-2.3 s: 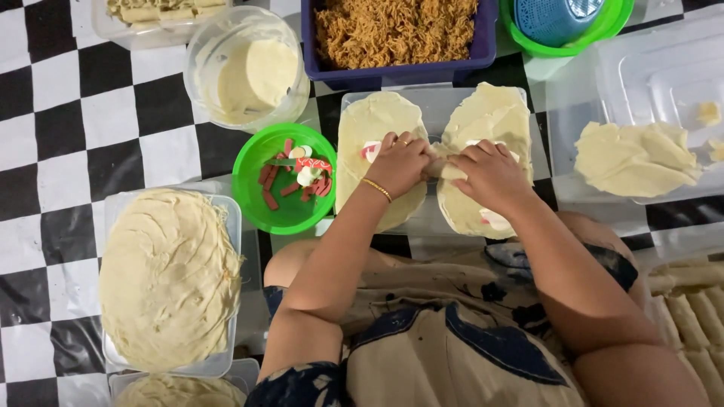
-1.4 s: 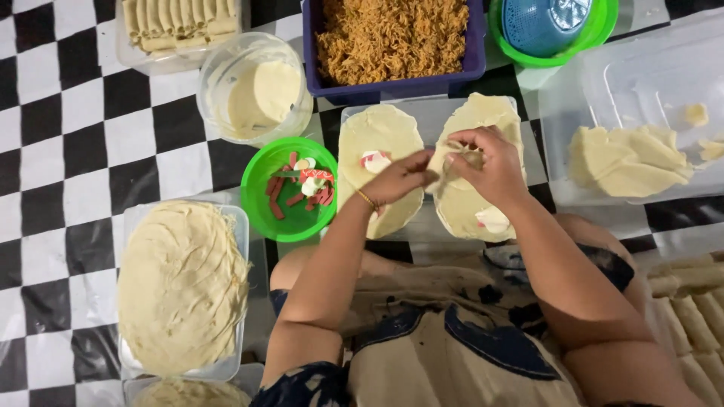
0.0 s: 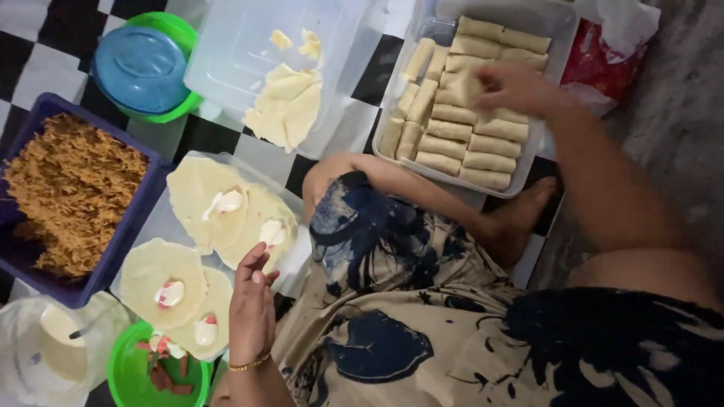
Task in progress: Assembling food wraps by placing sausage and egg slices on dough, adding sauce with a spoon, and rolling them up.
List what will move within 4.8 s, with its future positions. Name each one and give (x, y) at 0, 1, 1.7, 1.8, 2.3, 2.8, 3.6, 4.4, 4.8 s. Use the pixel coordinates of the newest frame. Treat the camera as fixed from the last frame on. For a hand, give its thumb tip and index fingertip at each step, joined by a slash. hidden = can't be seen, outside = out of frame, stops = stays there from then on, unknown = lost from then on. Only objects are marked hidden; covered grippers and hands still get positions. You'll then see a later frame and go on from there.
filled dough wrap: (163, 283) (163, 283) (180, 263) (185, 260) (157, 276) (160, 280) (179, 262) (166, 261) (166, 263)
left hand: (257, 272)/(264, 247) (180, 297)/(166, 299) (205, 278)/(201, 280) (201, 276)/(198, 277) (194, 285)/(187, 288) (185, 298)/(186, 293) (224, 276)/(201, 264) (214, 273)/(201, 265) (193, 262)/(188, 263)

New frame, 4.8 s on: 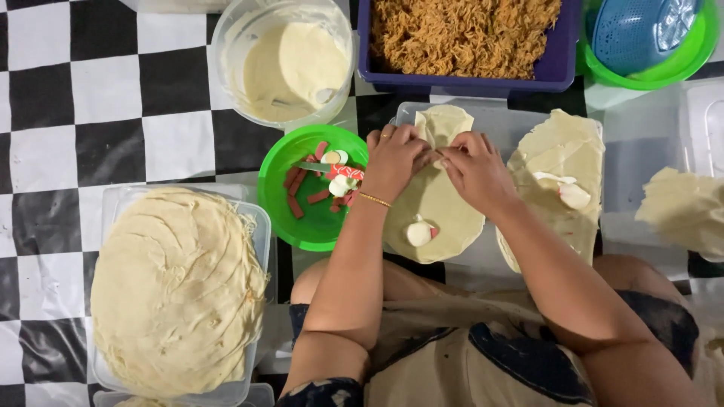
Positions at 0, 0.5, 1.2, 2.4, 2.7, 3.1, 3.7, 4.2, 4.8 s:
filled dough wrap: (442, 138) (438, 131) (434, 121) (539, 258) (597, 281) (722, 343) (709, 372) hidden hidden
left hand: (434, 156)/(424, 150) (422, 141)/(417, 130) (421, 123)/(415, 114) (470, 220)/(523, 206) (517, 256)/(572, 233) (596, 347)/(620, 317) (430, 249)/(438, 238) (362, 238)/(344, 214) (389, 245)/(385, 235)
right hand: (445, 161)/(442, 153) (449, 143)/(450, 128) (450, 140)/(444, 116) (547, 340)/(564, 235) (580, 310)/(617, 256) (720, 356)/(704, 324) (693, 394)/(698, 378) (595, 302)/(587, 296) (432, 247)/(431, 243)

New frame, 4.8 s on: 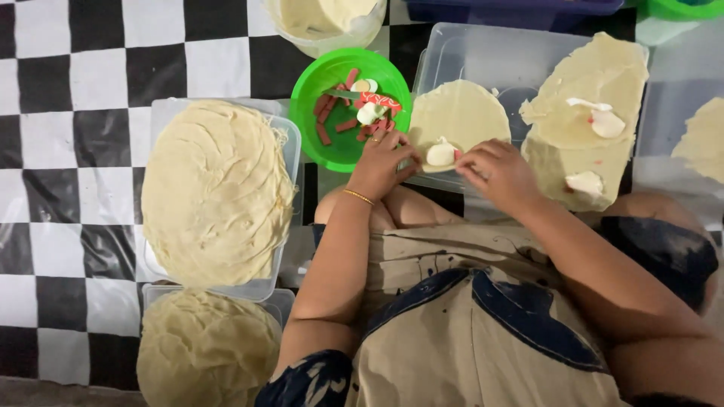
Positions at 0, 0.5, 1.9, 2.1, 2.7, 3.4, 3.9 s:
filled dough wrap: (457, 127) (455, 126) (462, 124) (460, 122) (459, 120) (463, 107) (463, 100)
left hand: (418, 169)/(415, 158) (418, 147)/(418, 142) (439, 157)/(439, 129) (437, 163)/(440, 130) (441, 142)/(437, 124) (441, 106)/(444, 96) (442, 113)/(443, 94)
right hand: (460, 169)/(460, 164) (431, 163)/(427, 160) (469, 151)/(468, 148) (464, 151)/(462, 147) (457, 151)/(457, 128) (480, 113)/(478, 105) (473, 120)/(475, 98)

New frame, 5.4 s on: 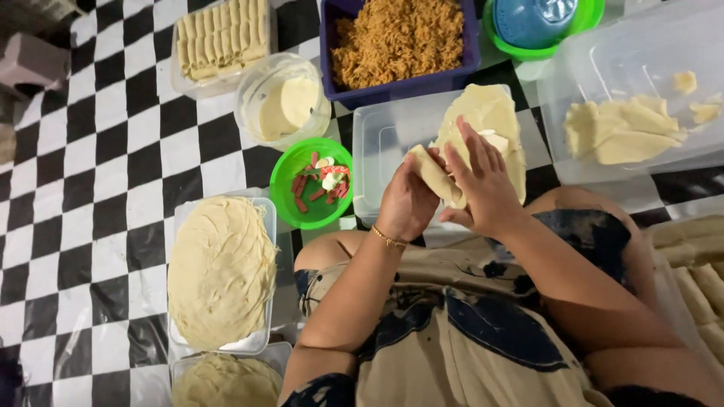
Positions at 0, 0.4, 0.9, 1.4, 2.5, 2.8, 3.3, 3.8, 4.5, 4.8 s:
filled dough wrap: (437, 176) (470, 169) (612, 219) outside hidden hidden hidden hidden hidden hidden
left hand: (404, 154)/(435, 147) (409, 161)/(458, 145) (458, 195)/(468, 178) (440, 205)/(446, 196) (443, 178)/(437, 172) (443, 164)/(435, 162) (431, 146)/(428, 145) (419, 150)/(413, 147) (447, 151)/(453, 143) (440, 149)/(438, 130)
right hand: (431, 224)/(437, 145) (480, 184)/(481, 145) (619, 229)/(609, 210) outside (491, 161)/(491, 156) (487, 147)/(488, 146) (468, 136)/(463, 132) (452, 148)/(439, 142) (499, 142)/(500, 138) (476, 130)/(474, 129)

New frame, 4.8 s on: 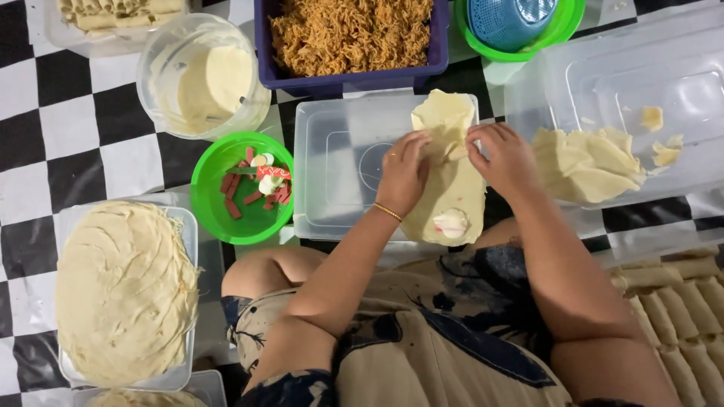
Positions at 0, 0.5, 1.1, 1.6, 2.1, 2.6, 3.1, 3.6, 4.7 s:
filled dough wrap: (446, 130) (441, 131) (445, 132) (441, 128) (442, 127) (444, 117) (442, 114) (444, 126) (447, 127)
left hand: (430, 160)/(431, 139) (442, 172)/(438, 145) (442, 173)/(444, 148) (435, 169)/(433, 143) (433, 140)/(418, 128) (466, 164)/(460, 136) (461, 145)/(452, 118) (434, 90)/(433, 92) (440, 158)/(437, 140)
right hand: (471, 142)/(470, 141) (463, 153)/(459, 145) (477, 135)/(460, 112) (451, 160)/(449, 140) (459, 135)/(454, 126) (482, 120)/(468, 110) (461, 97)/(460, 93) (481, 86)/(469, 81) (461, 153)/(463, 136)

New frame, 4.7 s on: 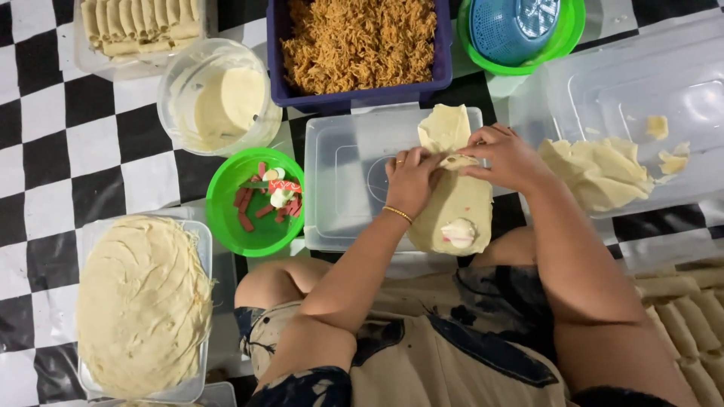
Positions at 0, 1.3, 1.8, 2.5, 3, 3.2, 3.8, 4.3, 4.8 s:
filled dough wrap: (449, 145) (443, 113) (441, 100) (444, 201) (480, 227) (531, 247) outside hidden hidden
left hand: (443, 175)/(441, 158) (423, 121)/(421, 109) (429, 114)/(429, 96) (371, 178)/(447, 172) (409, 214)/(479, 189) (492, 240)/(502, 212) (415, 235)/(421, 228) (420, 240)/(417, 228) (448, 242)/(445, 242)
right hand: (464, 170)/(465, 153) (465, 111)/(456, 101) (454, 106)/(450, 83) (431, 266)/(434, 178) (487, 234)/(489, 201) (536, 247)/(525, 223) outside outside (493, 246)/(493, 236)

